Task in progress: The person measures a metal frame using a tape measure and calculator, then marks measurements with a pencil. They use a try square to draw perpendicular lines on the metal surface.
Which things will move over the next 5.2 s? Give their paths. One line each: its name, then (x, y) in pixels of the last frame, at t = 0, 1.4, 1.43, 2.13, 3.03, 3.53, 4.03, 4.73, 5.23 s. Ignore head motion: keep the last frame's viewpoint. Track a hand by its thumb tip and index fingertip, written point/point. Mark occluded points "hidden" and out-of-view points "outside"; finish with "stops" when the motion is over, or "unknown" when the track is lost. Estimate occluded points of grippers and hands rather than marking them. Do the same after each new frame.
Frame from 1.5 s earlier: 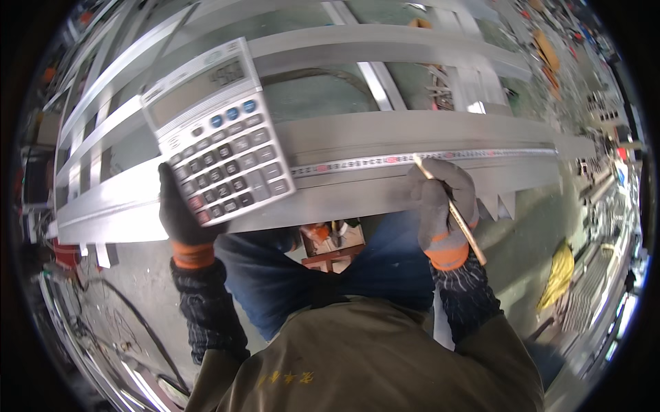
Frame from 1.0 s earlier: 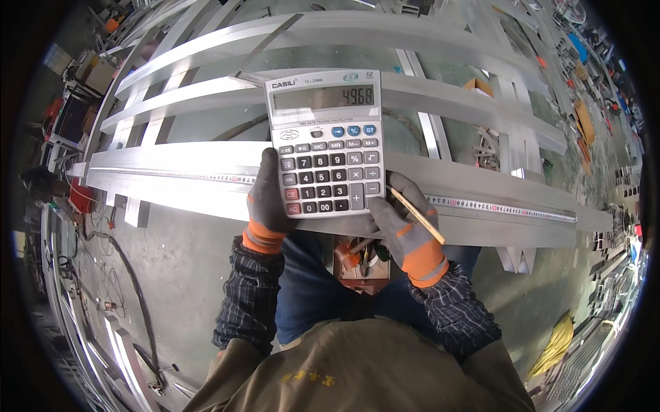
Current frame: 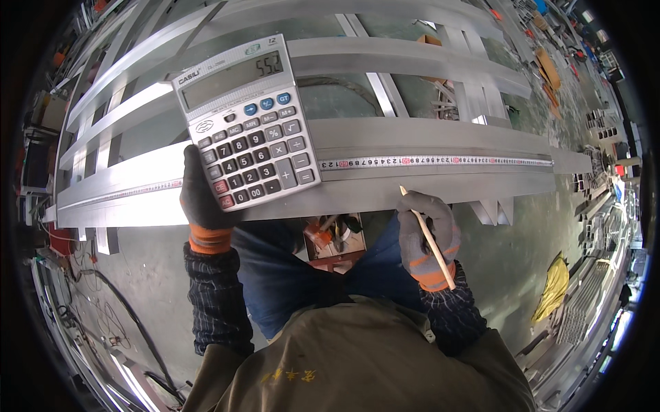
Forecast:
silver desktop calculator: (245, 125) (242, 127) (242, 127) (245, 127) (240, 141) (284, 205) (253, 178) (203, 126) (204, 132)
wooden pencil: (428, 237) (415, 209) (415, 209) (418, 209) (396, 251) (391, 266) (425, 263) (440, 219) (406, 220)
left hand: (210, 173)/(214, 145) (190, 167)/(205, 149) (190, 167)/(205, 149) (183, 165)/(215, 142) (190, 188)/(203, 163) (252, 240)/(247, 209) (217, 218)/(219, 193) (194, 170)/(163, 141) (206, 182)/(166, 145)
right hand: (410, 209)/(410, 203) (391, 188)/(391, 179) (390, 188)/(391, 179) (392, 192)/(391, 181) (371, 233)/(365, 201) (349, 261)/(339, 234) (398, 242)/(383, 215) (425, 195)/(428, 179) (391, 196)/(385, 187)

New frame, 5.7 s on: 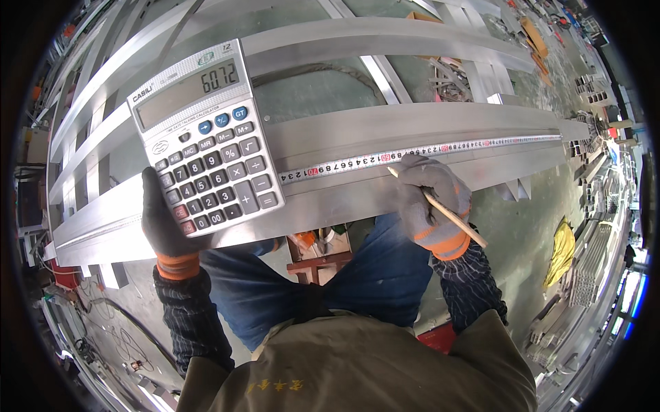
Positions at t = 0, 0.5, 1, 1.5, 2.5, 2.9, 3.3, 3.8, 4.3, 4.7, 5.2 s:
silver desktop calculator: (206, 140) (202, 142) (204, 140) (206, 140) (229, 165) (201, 153) (169, 155) (161, 162) stops
wooden pencil: (437, 205) (432, 205) (431, 203) (437, 202) (352, 234) (389, 231) (421, 229) (411, 235) (407, 226) (399, 214) (404, 212)
left hand: (159, 182)/(180, 159) (166, 191)/(167, 167) (198, 202)/(155, 167) (207, 199)/(167, 163) (191, 206)/(207, 177) (165, 197)/(179, 172) (131, 200)/(148, 175) (127, 202)/(145, 179) (119, 207)/(140, 177) (125, 206)/(142, 180) (120, 205)/(144, 176)
right hand: (405, 188)/(408, 176) (401, 181)/(403, 179) (400, 187)/(401, 175) (408, 184)/(409, 177) (298, 225)/(295, 197) (363, 216)/(351, 187) (399, 210)/(395, 189) (382, 210)/(381, 208) (380, 198)/(378, 197) (372, 185)/(369, 187) (373, 185)/(373, 185)

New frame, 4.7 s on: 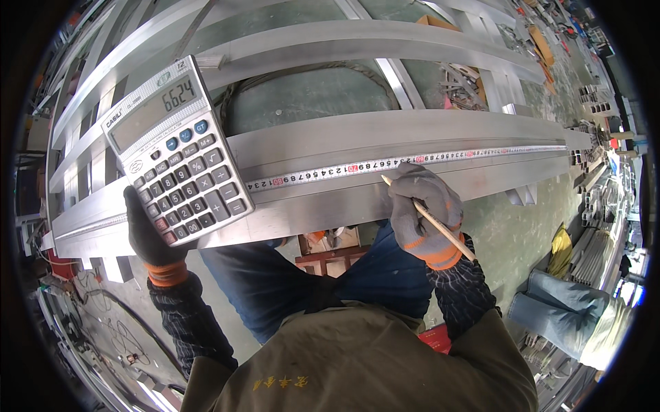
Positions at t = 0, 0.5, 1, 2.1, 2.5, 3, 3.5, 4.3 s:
silver desktop calculator: (177, 153) (177, 153) (173, 154) (179, 150) (193, 140) (198, 145) (205, 138) (185, 147)
wooden pencil: (428, 215) (432, 213) (428, 211) (445, 206) (335, 212) (304, 202) (396, 247) (426, 247)
left hand: (137, 197)/(155, 171) (132, 197)/(159, 166) (128, 201)/(146, 175) (132, 194)/(161, 166) (142, 179)/(175, 151) (163, 176)/(185, 153) (176, 177)/(184, 161) (135, 190)/(163, 163)
right hand: (402, 187)/(402, 188) (402, 186)/(404, 186) (401, 187)/(400, 182) (415, 186)/(415, 180) (299, 199)/(293, 155) (267, 199)/(264, 165) (369, 230)/(356, 214) (407, 221)/(407, 212)

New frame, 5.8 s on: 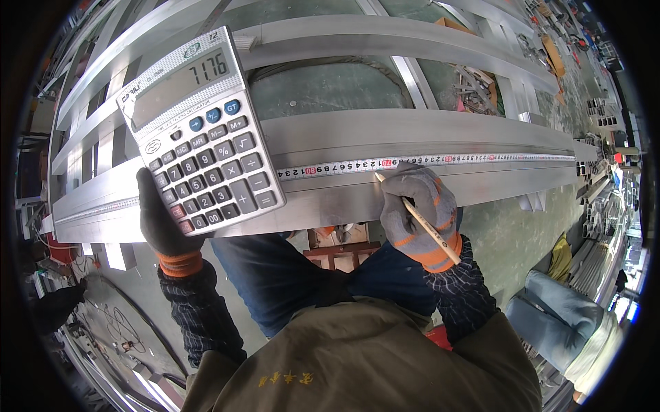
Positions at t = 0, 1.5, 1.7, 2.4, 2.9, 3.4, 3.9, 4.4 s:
silver desktop calculator: (200, 134) (214, 129) (220, 125) (231, 118) (224, 129) (218, 128) (222, 131) (227, 128)
wooden pencil: (418, 216) (337, 168) (342, 174) (473, 181) (471, 182) (478, 187) (479, 189) (480, 198)
left hand: (147, 181)/(175, 155) (190, 167)/(193, 144) (189, 165)/(198, 134) (175, 148)/(213, 130) (197, 165)/(196, 128) (192, 175)/(194, 144) (210, 177)/(191, 138) (167, 163)/(202, 139)
right hand: (393, 193)/(392, 187) (283, 174)/(283, 149) (317, 178)/(312, 147) (467, 150)/(456, 125) (451, 146)/(454, 124) (476, 161)/(462, 135) (477, 167)/(459, 139) (480, 186)/(455, 141)

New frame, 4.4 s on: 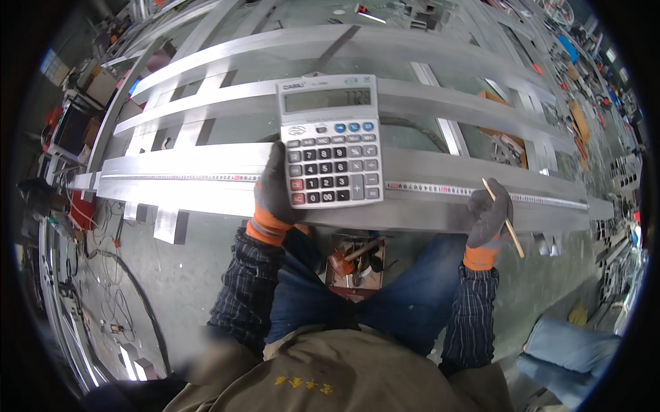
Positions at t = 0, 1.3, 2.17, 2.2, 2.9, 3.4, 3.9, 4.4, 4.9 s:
silver desktop calculator: (331, 141) (289, 138) (286, 140) (286, 140) (288, 139) (299, 135) (305, 137) (301, 136) (300, 134)
wooden pencil: (505, 217) (452, 234) (441, 228) (441, 228) (441, 225) (431, 227) (383, 193) (424, 315) (387, 361)
left hand: (277, 150)/(305, 145) (279, 181)/(241, 144) (248, 163)/(250, 154) (248, 162)/(250, 154) (255, 165)/(244, 149) (243, 145)/(276, 139) (263, 150)/(285, 144) (278, 166)/(275, 143) (264, 153)/(282, 143)
right hand: (505, 202)/(488, 179) (428, 213)/(431, 205) (416, 213)/(421, 199) (416, 213)/(420, 199) (419, 209)/(422, 200) (403, 197)/(404, 173) (350, 184)/(358, 163) (365, 261)/(363, 268) (332, 325)/(343, 307)

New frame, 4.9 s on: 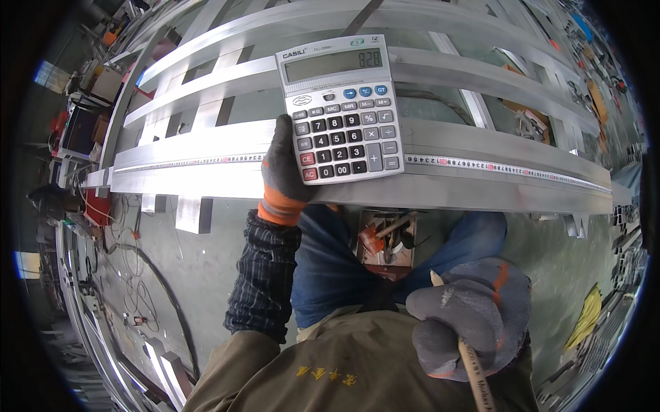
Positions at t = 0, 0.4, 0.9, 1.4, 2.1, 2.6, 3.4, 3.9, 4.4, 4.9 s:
silver desktop calculator: (340, 109) (336, 109) (326, 113) (321, 114) (318, 116) (322, 113) (321, 114) (310, 100) (267, 61) (265, 63)
wooden pencil: (467, 355) (477, 332) (500, 225) (469, 211) (461, 210) (461, 210) (476, 208) (478, 198) stops
left hand: (302, 130)/(319, 119) (338, 164)/(290, 113) (279, 145)/(288, 126) (271, 135)/(286, 127) (272, 140)/(276, 129) (270, 134)/(293, 126) (274, 140)/(285, 130) (280, 124)/(280, 108) (231, 62)/(249, 66) (233, 75)/(230, 73)
right hand: (409, 323)/(419, 302) (403, 326)/(432, 281) (483, 201)/(473, 186) (448, 189)/(448, 184) (435, 196)/(440, 182) (435, 196)/(440, 183) (448, 193)/(451, 186) (456, 185)/(456, 180) (455, 178)/(454, 177) (459, 178)/(456, 174)

